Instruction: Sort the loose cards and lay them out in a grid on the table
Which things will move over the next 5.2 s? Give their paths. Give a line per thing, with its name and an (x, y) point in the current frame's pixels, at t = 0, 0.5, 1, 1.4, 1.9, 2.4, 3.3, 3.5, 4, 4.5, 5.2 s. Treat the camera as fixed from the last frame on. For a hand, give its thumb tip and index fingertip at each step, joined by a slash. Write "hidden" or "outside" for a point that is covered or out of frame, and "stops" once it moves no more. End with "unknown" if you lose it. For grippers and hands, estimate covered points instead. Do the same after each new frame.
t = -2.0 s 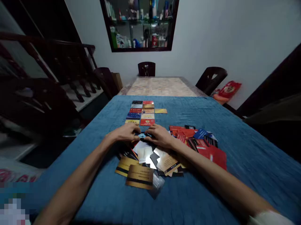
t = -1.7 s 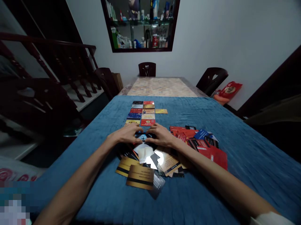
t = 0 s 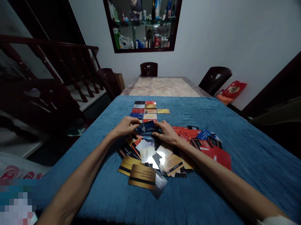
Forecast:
blue card with white picture: (146, 128) (150, 124) (154, 125) (153, 128) (152, 129) (153, 127) (165, 112) (165, 113) stops
left hand: (139, 126)/(142, 127) (142, 127)/(144, 128) (141, 125)/(144, 126) (146, 128)/(148, 126) (146, 128)/(147, 129) (145, 127)/(148, 124) (157, 112)/(159, 109) (157, 112)/(159, 110) (157, 114)/(159, 114) (159, 117)/(161, 118) (159, 118)/(161, 118)
right hand: (152, 133)/(152, 127) (155, 127)/(152, 126) (157, 123)/(154, 121) (155, 126)/(153, 126) (158, 126)/(156, 125) (160, 125)/(158, 122) (169, 112)/(169, 109) (169, 113)/(169, 109) (168, 114)/(168, 112) stops

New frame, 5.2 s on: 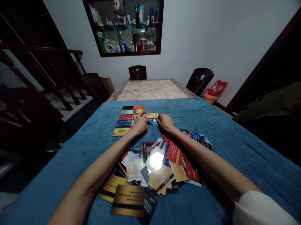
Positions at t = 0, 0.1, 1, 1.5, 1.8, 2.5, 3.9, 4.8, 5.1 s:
red card with gold text: (174, 153) (174, 153) (174, 153) (174, 153) (174, 153) (176, 152) (164, 142) (162, 140) (162, 140)
left hand: (148, 124)/(151, 124) (148, 124)/(151, 124) (145, 123)/(149, 123) (150, 127)/(154, 126) (161, 136)/(165, 133) (183, 165)/(173, 151) (154, 141)/(159, 145) (151, 140)/(156, 144) (149, 139)/(154, 143)
right hand: (157, 120)/(158, 118) (157, 120)/(158, 119) (160, 118)/(159, 116) (171, 123)/(169, 125) (179, 130)/(177, 131) (177, 145)/(172, 145) (172, 141)/(168, 140) (172, 140)/(165, 135) (172, 140)/(166, 135)

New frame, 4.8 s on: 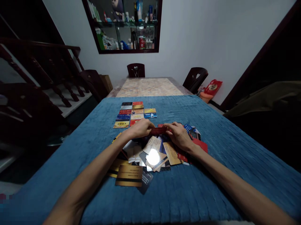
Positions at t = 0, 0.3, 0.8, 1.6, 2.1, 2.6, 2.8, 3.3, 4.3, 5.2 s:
red card with gold text: (158, 131) (158, 130) (156, 127) (154, 120) (149, 117) (140, 109) (139, 105) (137, 100) (139, 102) (138, 103)
left hand: (148, 130)/(153, 134) (147, 130)/(151, 133) (145, 126)/(150, 128) (146, 123)/(150, 117) (142, 122)/(146, 114) (135, 114)/(139, 109) (133, 111)/(137, 107) (132, 105)/(134, 103) (133, 105)/(137, 103) (134, 105)/(137, 104)
right hand: (167, 131)/(161, 126) (167, 130)/(162, 126) (162, 130)/(160, 124) (160, 124)/(158, 117) (155, 122)/(153, 114) (148, 113)/(145, 107) (146, 109)/(143, 105) (143, 104)/(141, 102) stops

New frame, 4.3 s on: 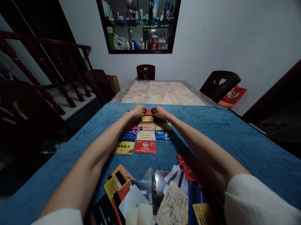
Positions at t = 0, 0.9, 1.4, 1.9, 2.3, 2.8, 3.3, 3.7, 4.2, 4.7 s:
tan VIP card: (203, 214) (203, 214) (203, 214) (203, 214) (203, 214) (203, 214) (203, 214) (192, 196) (190, 200) (183, 192)
left hand: (141, 115)/(146, 112) (141, 115)/(145, 113) (146, 116)/(149, 114) (157, 128)/(160, 128) (171, 144)/(176, 144) (190, 173)/(192, 171) outside/(203, 194) (189, 193)/(189, 185) (179, 202)/(192, 196) (177, 204)/(181, 192)
right hand: (153, 114)/(151, 114) (154, 114)/(150, 113) (155, 113)/(151, 109) (164, 121)/(164, 122) (178, 135)/(177, 136) (196, 162)/(191, 161) (199, 175)/(193, 172) (199, 187)/(193, 180) (196, 192)/(191, 185) outside/(187, 196)

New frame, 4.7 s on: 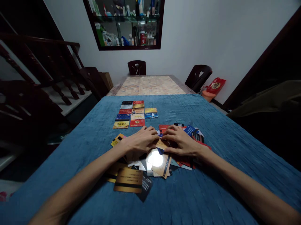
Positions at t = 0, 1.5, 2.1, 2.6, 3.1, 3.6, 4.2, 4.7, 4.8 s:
tan VIP card: (161, 144) (160, 135) (162, 130) (161, 131) (158, 132) (155, 133) (154, 130) stops
left hand: (155, 147)/(159, 142) (149, 135)/(155, 138) (154, 134)/(159, 131) (156, 131)/(159, 130) (147, 130)/(150, 131) (146, 132)/(149, 131) (144, 129)/(147, 128) stops
right hand: (163, 152)/(161, 142) (166, 137)/(167, 141) (168, 129)/(164, 128) (161, 132)/(158, 131) (163, 132)/(159, 130) (160, 131)/(157, 129) (158, 133)/(157, 126) (161, 131)/(156, 125) (161, 132)/(156, 125)

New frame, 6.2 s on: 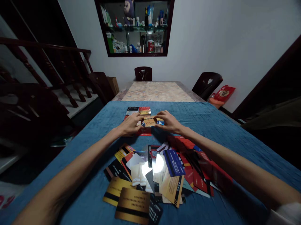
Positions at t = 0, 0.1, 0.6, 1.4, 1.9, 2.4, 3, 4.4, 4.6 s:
tan VIP card: (149, 122) (147, 120) (145, 116) (145, 118) (146, 117) (146, 118) stops
dark blue card with stripe: (174, 162) (174, 162) (174, 162) (174, 162) (174, 162) (174, 162) (174, 162) (166, 154) (165, 154)
left hand: (141, 126)/(145, 120) (141, 124)/(144, 120) (139, 120)/(141, 119) (139, 120)/(141, 119) (140, 119)/(141, 120) (140, 119)/(141, 119) (148, 128)/(151, 129) (161, 161)/(165, 156) (157, 160)/(164, 156)
right hand: (155, 125)/(154, 121) (153, 124)/(152, 120) (149, 120)/(149, 117) (149, 121)/(150, 119) (149, 120)/(149, 119) (150, 119)/(150, 118) (159, 123)/(157, 121) (169, 170)/(166, 158) (169, 170)/(166, 158)

